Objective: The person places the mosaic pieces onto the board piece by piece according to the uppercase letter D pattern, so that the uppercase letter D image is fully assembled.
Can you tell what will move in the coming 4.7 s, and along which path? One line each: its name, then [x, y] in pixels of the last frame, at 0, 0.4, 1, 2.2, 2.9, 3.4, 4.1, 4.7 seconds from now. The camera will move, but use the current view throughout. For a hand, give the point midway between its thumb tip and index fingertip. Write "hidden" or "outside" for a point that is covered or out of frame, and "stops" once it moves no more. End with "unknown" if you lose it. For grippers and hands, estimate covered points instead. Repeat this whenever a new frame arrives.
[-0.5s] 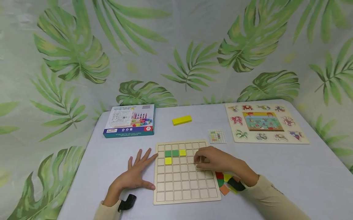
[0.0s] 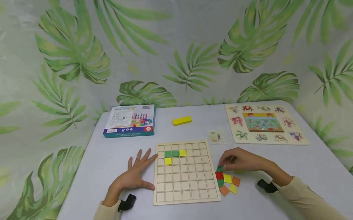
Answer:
yellow square mosaic tile: [239, 170] [237, 168] [238, 168] [234, 167] [216, 162] [202, 160] [185, 163] [172, 163]
right hand: [223, 167] [235, 166] [239, 167] [234, 167] [217, 162] [202, 160] [184, 162] [175, 159]

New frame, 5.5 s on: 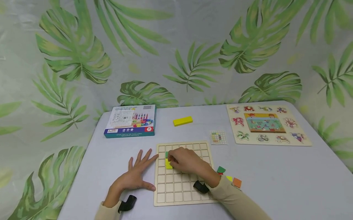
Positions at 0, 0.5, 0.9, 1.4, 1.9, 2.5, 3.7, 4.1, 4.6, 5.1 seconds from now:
right hand: [172, 161] [172, 164] [172, 165] [172, 167] [172, 169] [172, 168] [173, 165] [183, 166] [200, 173] [217, 177]

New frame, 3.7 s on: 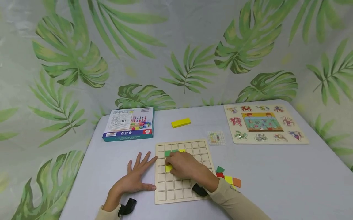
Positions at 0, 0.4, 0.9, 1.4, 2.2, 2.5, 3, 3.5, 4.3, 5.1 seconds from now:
yellow square mosaic tile: [229, 180] [229, 180] hidden hidden [228, 180] [228, 180] [229, 180] [228, 180] [229, 180] [222, 174]
right hand: [172, 167] [182, 168] [199, 173] [216, 177] [226, 180] [227, 180] [228, 180] [228, 180] [229, 179] [223, 173]

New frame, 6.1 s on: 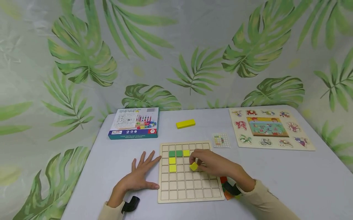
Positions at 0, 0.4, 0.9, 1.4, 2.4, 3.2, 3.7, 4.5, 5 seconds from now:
yellow square mosaic tile: [194, 166] [187, 167] [178, 173] [174, 175] [171, 177] [171, 176] [172, 175] [172, 173] [173, 172]
right hand: [195, 166] [188, 167] [180, 172] [176, 171] [174, 173] [174, 176] [172, 175] [174, 174] [183, 170]

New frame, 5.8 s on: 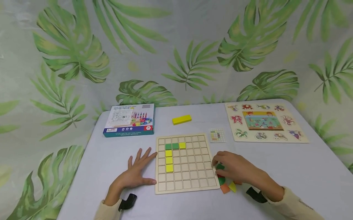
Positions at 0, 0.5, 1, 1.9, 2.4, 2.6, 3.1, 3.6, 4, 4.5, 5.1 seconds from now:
orange square mosaic tile: [238, 183] [238, 183] [237, 180] [236, 178] [231, 173] [228, 171] [219, 169] [213, 168] [210, 167] [207, 168] [197, 169]
right hand: [216, 169] [231, 176] [238, 180] [237, 179] [231, 174] [229, 172] [222, 170] [217, 170] [213, 169] [209, 170] [199, 171]

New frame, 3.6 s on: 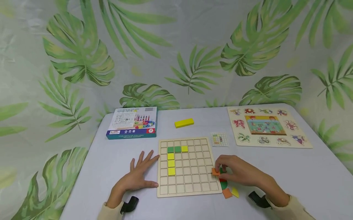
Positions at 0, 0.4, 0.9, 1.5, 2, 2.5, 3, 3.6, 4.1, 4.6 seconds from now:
orange square mosaic tile: [216, 172] [212, 171] [209, 172] [199, 173] [181, 173] [173, 177] [172, 178] stops
right hand: [219, 174] [215, 173] [211, 174] [201, 175] [183, 174] [175, 177] [174, 178] stops

